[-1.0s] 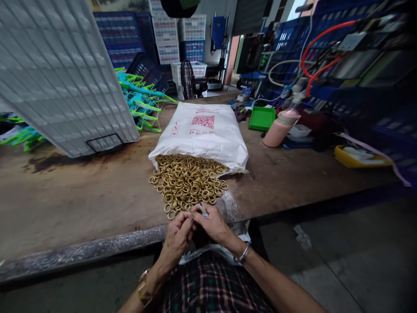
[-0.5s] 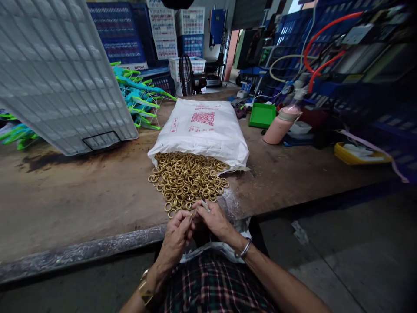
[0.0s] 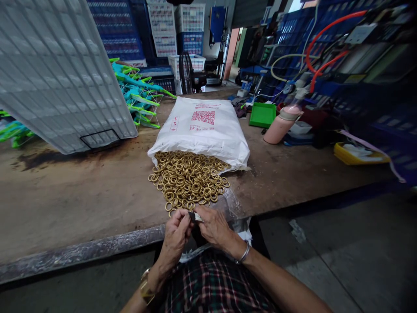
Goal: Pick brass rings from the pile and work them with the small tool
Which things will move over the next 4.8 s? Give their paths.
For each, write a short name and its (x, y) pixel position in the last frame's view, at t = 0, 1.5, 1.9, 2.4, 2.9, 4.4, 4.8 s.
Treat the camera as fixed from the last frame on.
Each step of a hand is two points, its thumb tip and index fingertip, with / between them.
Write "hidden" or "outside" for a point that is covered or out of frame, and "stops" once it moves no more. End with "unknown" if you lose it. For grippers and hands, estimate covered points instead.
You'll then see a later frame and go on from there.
small trimming knife with white handle: (196, 217) (205, 185) (198, 196) (196, 198) (196, 207) (223, 255) (218, 197)
handful of brass rings: hidden (180, 222) hidden hidden hidden (193, 249) hidden
brass ring: hidden (196, 187) (186, 198) (187, 204) (189, 206) hidden hidden
left hand: (190, 213)/(189, 219) (184, 204)/(184, 204) (183, 199)/(184, 201) (187, 204)/(188, 213) (186, 204)/(187, 211) (198, 239)/(195, 235) (197, 236)/(196, 238)
right hand: (202, 220)/(195, 219) (198, 185)/(196, 185) (189, 198)/(190, 201) (188, 200)/(190, 205) (196, 207)/(194, 211) (217, 257)/(221, 266) (215, 198)/(209, 190)

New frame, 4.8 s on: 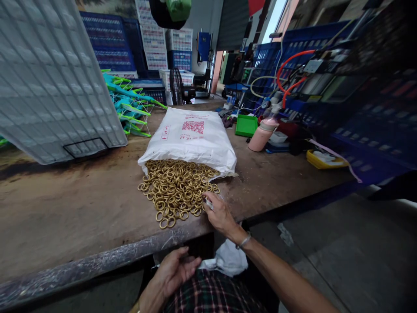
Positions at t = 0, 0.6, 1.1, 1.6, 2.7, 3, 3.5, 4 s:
small trimming knife with white handle: (208, 203) (208, 199) (201, 214) (201, 210) (197, 227) (219, 203) (210, 203) (207, 202)
brass ring: hidden hidden (190, 216) (191, 217) (198, 231) (200, 235) (184, 238) hidden
left hand: (189, 247)/(188, 248) (196, 235)/(197, 242) (188, 214)/(190, 217) (188, 218)/(189, 224) (192, 225)/(190, 233) (199, 237)/(201, 248) (188, 222)/(189, 228) (192, 205)/(190, 204)
right hand: (206, 205)/(200, 197) (203, 199)/(201, 197) (193, 214)/(192, 215) (194, 211)/(193, 217) (202, 231)/(194, 225) (216, 207)/(212, 206) (211, 204)/(208, 202) (199, 202)/(200, 205)

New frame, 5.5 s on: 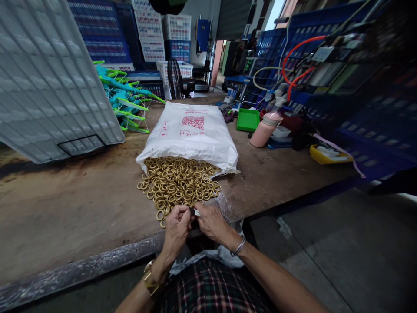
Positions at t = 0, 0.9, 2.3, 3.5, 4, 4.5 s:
small trimming knife with white handle: (195, 212) (206, 203) (201, 211) (198, 210) (198, 211) (192, 220)
brass ring: hidden (192, 210) (186, 212) (186, 218) (185, 217) (183, 220)
left hand: (191, 208)/(191, 212) (189, 214)/(187, 217) (186, 214)/(183, 210) (189, 221)/(187, 216) (185, 218)/(187, 221) (180, 216)/(180, 220)
right hand: (200, 218)/(195, 213) (200, 201)/(197, 206) (189, 212)/(188, 218) (187, 213)/(193, 219) (185, 215)/(191, 222) (195, 224)/(189, 222)

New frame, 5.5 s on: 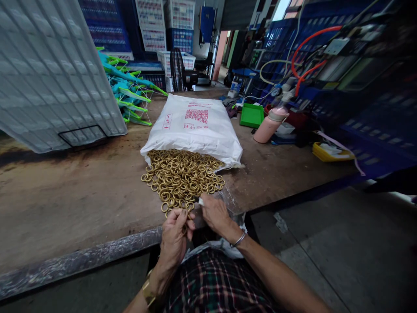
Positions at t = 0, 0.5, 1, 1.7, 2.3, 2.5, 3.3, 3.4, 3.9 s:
small trimming knife with white handle: (200, 201) (197, 185) (200, 183) (202, 195) (201, 201) (201, 205) (194, 210) (195, 211) (200, 192)
left hand: (187, 210)/(188, 215) (184, 209)/(188, 213) (183, 203)/(184, 212) (194, 208)/(195, 206) (194, 209)/(194, 216) (192, 207)/(192, 212) (189, 208)/(189, 215) (190, 210)/(189, 219) (189, 213)/(191, 220)
right hand: (205, 205)/(201, 204) (197, 187)/(195, 184) (199, 184)/(196, 183) (193, 200)/(193, 203) (194, 201)/(194, 210) (198, 205)/(197, 211) (199, 214)/(194, 214) (200, 215)/(194, 214) (199, 194)/(196, 193)

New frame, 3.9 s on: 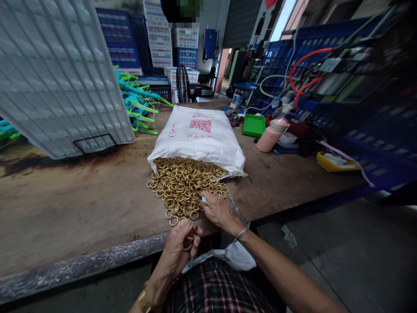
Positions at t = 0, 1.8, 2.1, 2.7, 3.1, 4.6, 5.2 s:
small trimming knife with white handle: (203, 199) (210, 198) (206, 204) (204, 207) (206, 207) (196, 218) (197, 190)
handful of brass rings: (188, 243) hidden hidden (188, 230) (188, 230) (187, 231) (188, 235)
left hand: (193, 219)/(195, 226) (195, 204)/(194, 205) (194, 206)/(194, 213) (196, 212)/(193, 217) (196, 212)/(193, 214) (193, 214)/(190, 215) (192, 222)/(195, 216)
right hand: (203, 201)/(200, 200) (202, 199)/(201, 205) (196, 204)/(199, 209) (194, 210)/(192, 212) (200, 207)/(200, 213) (202, 220)/(197, 217) (202, 192)/(196, 188)

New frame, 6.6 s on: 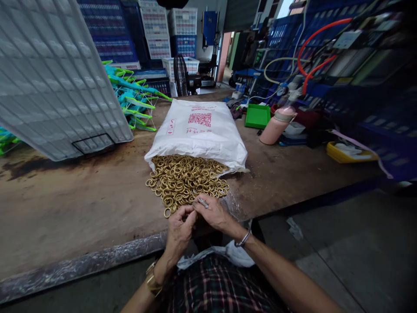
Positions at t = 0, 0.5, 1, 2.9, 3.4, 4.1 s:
small trimming knife with white handle: (203, 203) (207, 204) (200, 215) hidden (224, 239) (194, 219)
brass ring: (194, 206) (197, 209) (196, 215) hidden hidden hidden
right hand: (195, 203)/(197, 210) (201, 204)/(199, 210) (206, 217)/(200, 217) unknown

